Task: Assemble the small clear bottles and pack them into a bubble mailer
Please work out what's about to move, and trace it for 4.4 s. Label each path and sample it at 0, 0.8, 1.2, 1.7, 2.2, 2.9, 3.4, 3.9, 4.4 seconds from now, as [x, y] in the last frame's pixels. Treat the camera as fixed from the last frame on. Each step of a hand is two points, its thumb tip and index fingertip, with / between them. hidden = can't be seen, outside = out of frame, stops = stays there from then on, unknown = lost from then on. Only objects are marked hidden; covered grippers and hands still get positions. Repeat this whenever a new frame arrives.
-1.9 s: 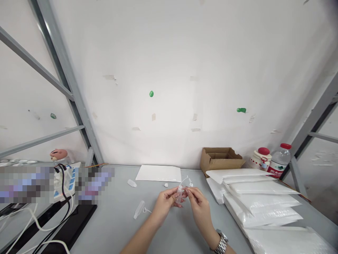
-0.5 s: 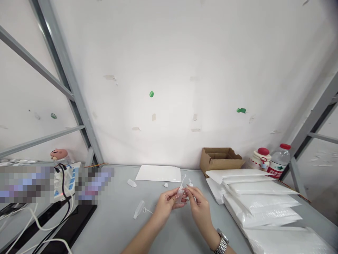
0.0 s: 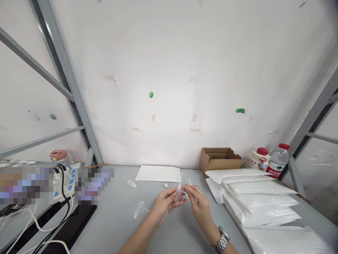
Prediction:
left hand: [178, 191]/[183, 188] [178, 192]/[183, 188] [180, 193]/[183, 189] [180, 195]/[183, 187] [180, 194]/[183, 187] [182, 193]/[182, 186] [183, 196]/[181, 186] stops
right hand: [189, 191]/[181, 188] [187, 191]/[181, 188] [187, 191]/[180, 188] [188, 191]/[182, 190] [189, 193]/[181, 191] [187, 188]/[180, 191] [183, 195]/[177, 194] [183, 194]/[181, 193] [182, 193]/[182, 192]

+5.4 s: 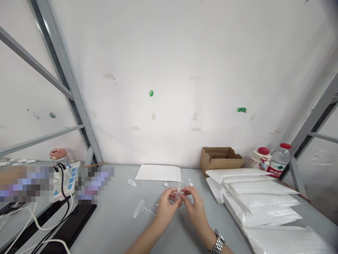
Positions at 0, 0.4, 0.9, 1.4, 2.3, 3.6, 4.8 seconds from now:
small clear bottle: [178, 193] [178, 193] [177, 189] [179, 195] [178, 195] [152, 176] [179, 196]
thin white plastic cap tether: [181, 186] [180, 185] [183, 179] [186, 185] [185, 184] [154, 170] hidden
white nozzle cap: [157, 205] [157, 205] [157, 205] [157, 205] [157, 205] [162, 204] [184, 189]
left hand: [181, 199]/[180, 191] [179, 199]/[179, 192] [180, 192]/[176, 179] [184, 200]/[177, 180] [184, 200]/[177, 181] [157, 174]/[153, 170] [182, 199]/[176, 185]
right hand: [182, 193]/[181, 192] [181, 193]/[181, 194] [186, 187]/[183, 187] [180, 191]/[179, 193] [183, 189]/[180, 189] [165, 204]/[161, 205] [183, 190]/[183, 189]

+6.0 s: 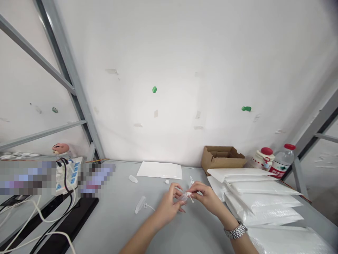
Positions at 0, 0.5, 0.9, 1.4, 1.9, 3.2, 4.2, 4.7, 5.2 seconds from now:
small clear bottle: [183, 198] [181, 196] [181, 195] [180, 193] [181, 194] [181, 191] [180, 196] [180, 195] [183, 193]
thin white plastic cap tether: [191, 199] hidden hidden hidden hidden [186, 175] [171, 183] [170, 183] [171, 187]
white nozzle cap: [189, 194] [188, 193] [187, 193] [185, 189] [187, 190] [184, 184] [175, 189] [175, 190] [177, 187]
left hand: [188, 200]/[183, 191] [183, 199]/[181, 188] [179, 199]/[181, 186] [181, 189]/[180, 181] [181, 194]/[182, 182] [181, 187]/[173, 173] [169, 177]/[171, 179] [168, 177]/[169, 177] [171, 179]/[175, 183]
right hand: [188, 193]/[186, 194] [187, 187]/[189, 196] [186, 189]/[189, 199] [189, 190]/[185, 186] [188, 189]/[187, 191] [182, 191]/[178, 189] [177, 197]/[179, 198] [177, 197]/[179, 198] [181, 195]/[180, 192]

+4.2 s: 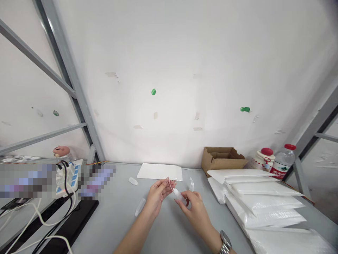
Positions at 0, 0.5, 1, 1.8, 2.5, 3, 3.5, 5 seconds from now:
small clear bottle: [180, 198] [180, 197] [183, 195] [183, 195] [182, 196] [184, 194] [181, 196] [201, 195]
small clear bottle: [140, 207] [140, 207] [140, 207] [140, 207] [140, 207] [140, 207] [140, 207] [153, 197]
left hand: [169, 178]/[171, 181] [168, 179]/[169, 179] [171, 180]/[175, 184] [171, 181]/[175, 185] [173, 184]/[177, 188] [172, 181]/[174, 184] [175, 186]/[177, 187] [158, 187]/[152, 190]
right hand: [177, 199]/[179, 200] [177, 199]/[179, 199] [181, 197]/[180, 194] [181, 197]/[181, 194] [181, 197]/[181, 195] [182, 195]/[182, 193] [180, 197]/[180, 195] [186, 193]/[183, 185]

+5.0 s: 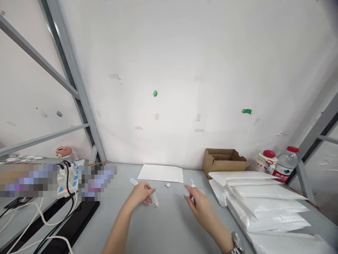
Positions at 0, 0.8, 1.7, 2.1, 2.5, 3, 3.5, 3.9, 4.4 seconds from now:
small clear bottle: [154, 198] [176, 215] [180, 201] [179, 200] [180, 200] [181, 197] [182, 196] [181, 199] [182, 195]
thin white plastic cap tether: hidden [157, 207] [168, 189] [174, 196] [176, 194] [174, 190] [177, 191] [177, 193] hidden
left hand: [159, 189]/[152, 191] [158, 210]/[153, 198] [170, 185]/[170, 189] [178, 191]/[178, 194] [179, 189]/[179, 195] [176, 185]/[179, 191] [179, 188]/[180, 192] [181, 191]/[184, 193] [180, 195]/[186, 186]
right hand: [187, 195]/[184, 187] [175, 220]/[175, 216] [179, 204]/[177, 201] [177, 204]/[175, 200] [177, 203]/[177, 202] [180, 199]/[178, 194] [183, 200]/[180, 192] [177, 200]/[175, 204] [185, 194]/[182, 203]

